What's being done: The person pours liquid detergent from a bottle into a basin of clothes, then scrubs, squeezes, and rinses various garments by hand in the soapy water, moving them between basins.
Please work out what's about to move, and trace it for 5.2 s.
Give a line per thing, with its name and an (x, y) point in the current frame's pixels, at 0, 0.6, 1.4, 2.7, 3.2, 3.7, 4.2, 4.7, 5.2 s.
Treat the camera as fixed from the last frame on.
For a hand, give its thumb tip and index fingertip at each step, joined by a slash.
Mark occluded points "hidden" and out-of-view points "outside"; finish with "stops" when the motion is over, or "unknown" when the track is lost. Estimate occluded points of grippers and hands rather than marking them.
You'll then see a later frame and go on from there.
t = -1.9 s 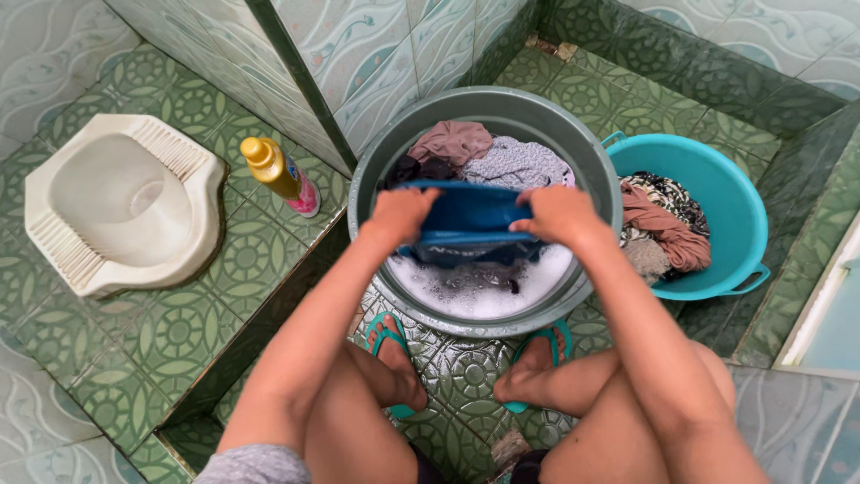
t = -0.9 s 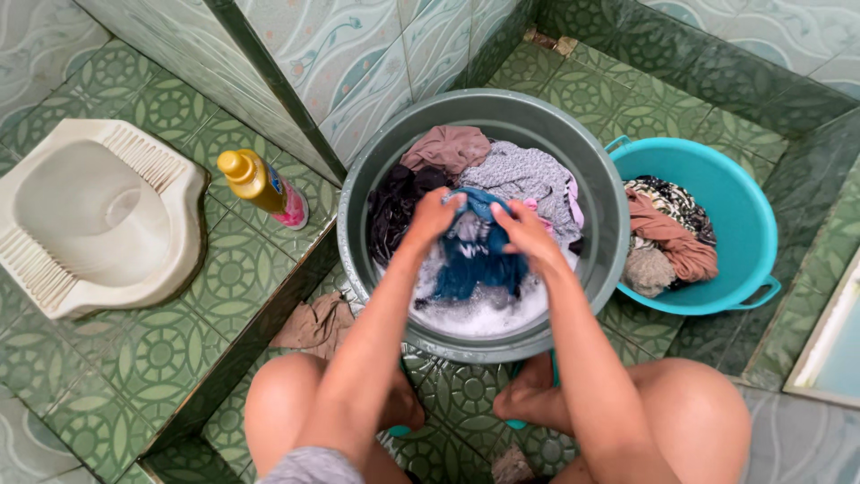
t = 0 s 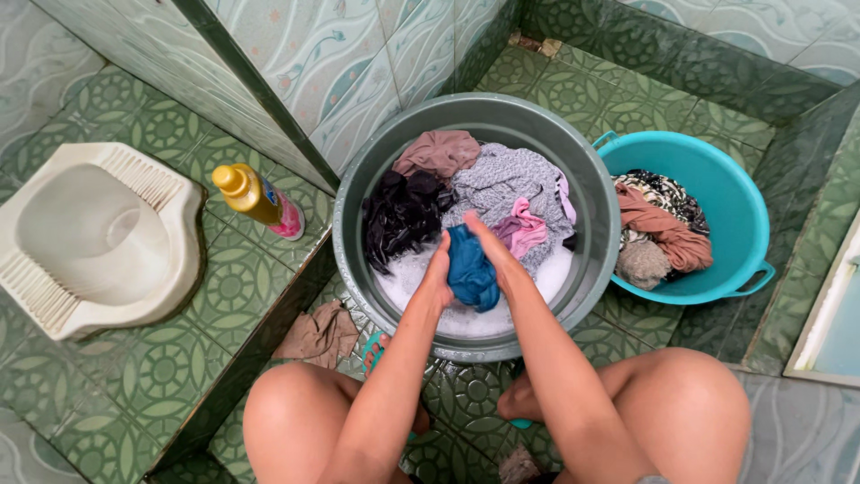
blue garment: (470, 269) (478, 276) (458, 254) (644, 185) stops
black garment: (403, 215) (403, 215) (403, 215) (403, 215) (407, 195) (419, 250) (438, 209) (476, 286) (465, 234)
left hand: (445, 234)/(472, 245) (461, 234)/(480, 248) (442, 229)/(463, 233) (571, 200)/(590, 200) (390, 217)/(384, 210) (448, 317)/(444, 263) (442, 303)/(434, 255) (421, 298)/(433, 249) (433, 258)/(402, 219)
right hand: (470, 222)/(461, 227) (470, 207)/(477, 216) (462, 221)/(459, 220) (677, 248)/(638, 226) (411, 217)/(419, 179) (471, 311)/(461, 285) (465, 295)/(468, 284) (456, 264)/(463, 259) (493, 137)/(492, 146)

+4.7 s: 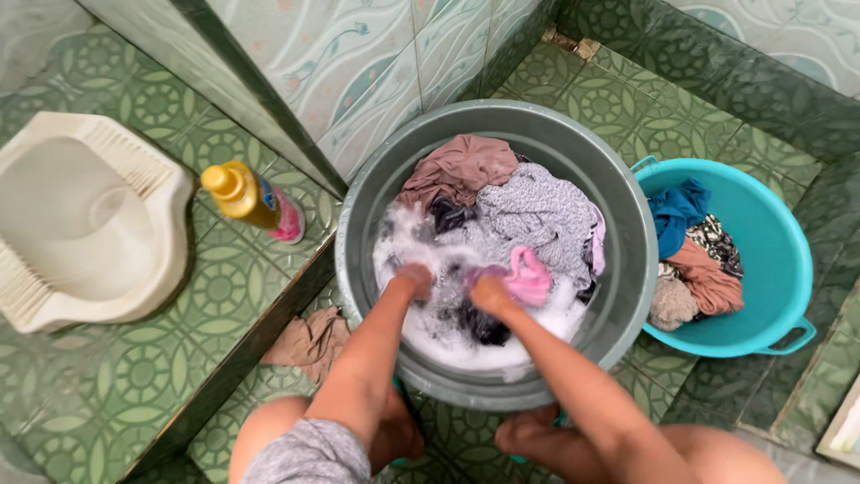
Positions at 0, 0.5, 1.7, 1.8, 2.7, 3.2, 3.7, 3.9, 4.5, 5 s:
black garment: (481, 316) (486, 261) (493, 255) (490, 267) (491, 259) (480, 259) (481, 215) (489, 223) (503, 221) (494, 223)
left hand: (419, 310)/(437, 259) (437, 278)/(407, 230) (374, 213)/(365, 208) (391, 228)/(383, 229) (444, 303)/(444, 264) (432, 281)/(425, 263) (403, 222)/(400, 204) (452, 201)/(454, 178) (411, 216)/(403, 201) (438, 255)/(436, 260)
right hand: (460, 281)/(468, 275) (525, 182)/(521, 185) (614, 197)/(619, 202) (605, 216)/(614, 224) (465, 299)/(481, 283) (472, 283)/(482, 273) (523, 147)/(546, 132) (452, 242)/(478, 176) (623, 173)/(606, 148) (530, 298)/(526, 267)

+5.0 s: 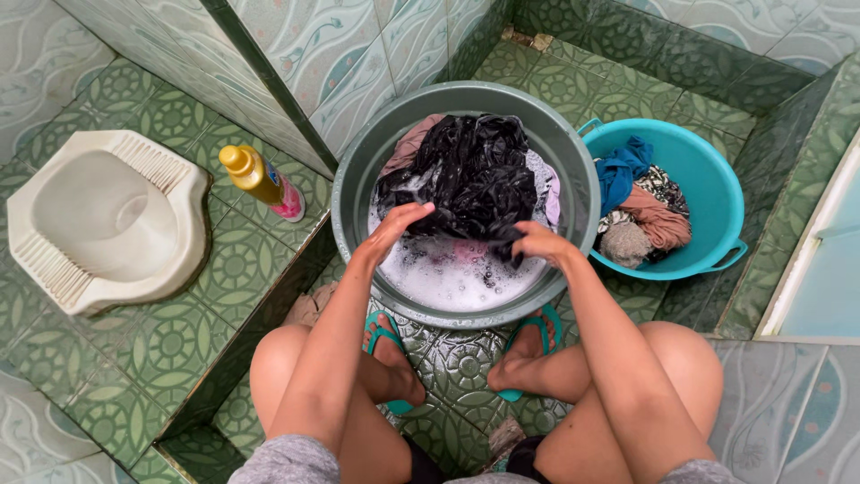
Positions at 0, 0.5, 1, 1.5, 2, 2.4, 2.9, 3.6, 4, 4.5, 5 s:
black garment: (470, 181) (444, 202) (472, 175) (471, 184) (458, 191) (456, 207) (445, 216) (442, 167) (453, 204) (451, 201) (448, 238)
left hand: (425, 214)/(424, 221) (347, 217)/(339, 176) (444, 206)/(453, 213) (438, 237)/(445, 232) (420, 217)/(462, 232) (431, 247)/(429, 235) (425, 209)/(438, 210) (424, 160)/(425, 146) (427, 210)/(409, 202) (435, 226)/(441, 222) (420, 216)/(412, 239)
right hand: (512, 250)/(507, 227) (491, 195)/(498, 193) (467, 198)/(473, 196) (447, 223)/(453, 235) (424, 226)/(434, 218) (457, 219)/(466, 223) (413, 250)/(435, 244) (476, 141)/(462, 133) (496, 192)/(500, 160) (445, 219)/(451, 221) (426, 220)/(434, 218)

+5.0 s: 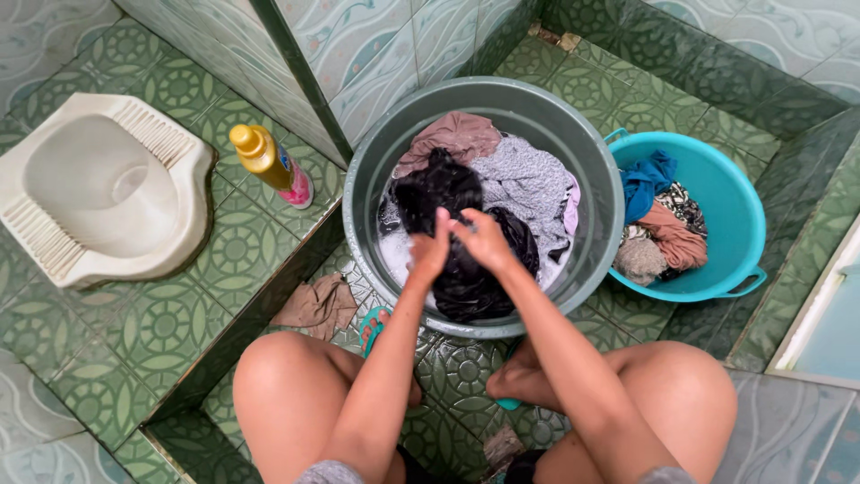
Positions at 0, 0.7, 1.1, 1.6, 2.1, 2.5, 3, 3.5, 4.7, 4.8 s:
black garment: (468, 242) (473, 260) (477, 254) (476, 265) (480, 277) (491, 268) (470, 295) (465, 288) (446, 222) (447, 218)
left hand: (440, 216)/(430, 238) (438, 210)/(457, 226) (431, 221)/(447, 221) (445, 217)/(476, 229) (448, 204)/(455, 216) (493, 260)/(471, 220) (461, 290)/(454, 273) (460, 275)/(454, 257) (467, 234)/(471, 241) (463, 234)/(469, 239)
right hand: (448, 223)/(457, 221) (471, 223)/(464, 220) (457, 215)/(467, 228) (461, 200)/(460, 194) (466, 194)/(473, 203) (512, 270)/(512, 237) (487, 278)/(485, 255) (494, 263)/(501, 254) (465, 279)/(465, 260) (444, 296)/(463, 248)

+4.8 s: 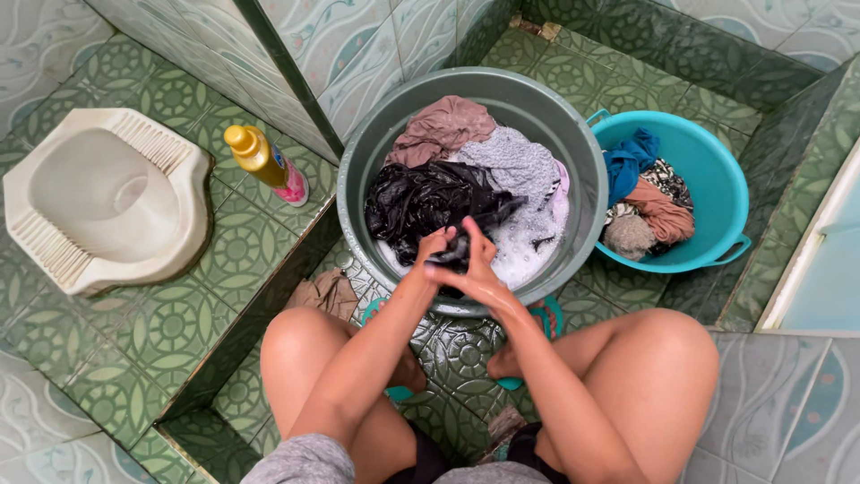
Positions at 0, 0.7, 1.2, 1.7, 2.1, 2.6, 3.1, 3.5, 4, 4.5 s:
black garment: (433, 210) (420, 234) (433, 243) (436, 245) (455, 240) (450, 256) (466, 239) (457, 273) (468, 249) (453, 241)
left hand: (449, 225)/(456, 230) (428, 206)/(441, 205) (415, 201)/(459, 228) (439, 210)/(439, 213) (475, 215)/(485, 223) (435, 214)/(448, 215) (474, 211)/(478, 202) (441, 207)/(449, 207) (470, 208)/(472, 198) (430, 163)/(430, 176)
right hand: (435, 282)/(449, 236) (453, 183)/(457, 198) (439, 215)/(437, 212) (450, 212)/(464, 207) (461, 198)/(451, 198) (435, 213)/(452, 198) (522, 199)/(453, 165) (436, 217)/(441, 221) (474, 185)/(465, 190) (457, 158)/(457, 170)

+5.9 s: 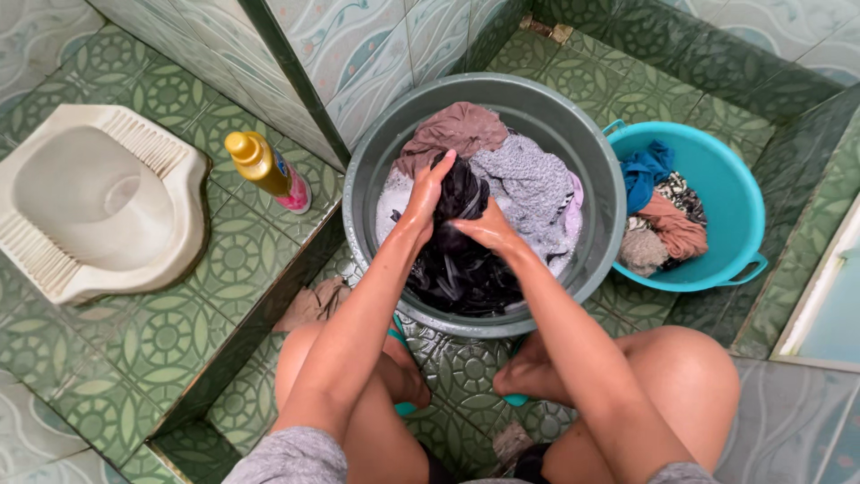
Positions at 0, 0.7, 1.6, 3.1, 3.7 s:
black garment: (460, 242) (515, 169) (486, 207) (496, 220) (498, 170)
left hand: (449, 152)/(461, 162) (473, 252)/(458, 180) (466, 177)/(462, 152) (479, 253)/(486, 239) (438, 172)/(471, 186)
right hand: (446, 225)/(454, 190) (587, 123)/(556, 103) (487, 184)/(514, 161) (524, 190)/(503, 194) (526, 149)/(494, 137)

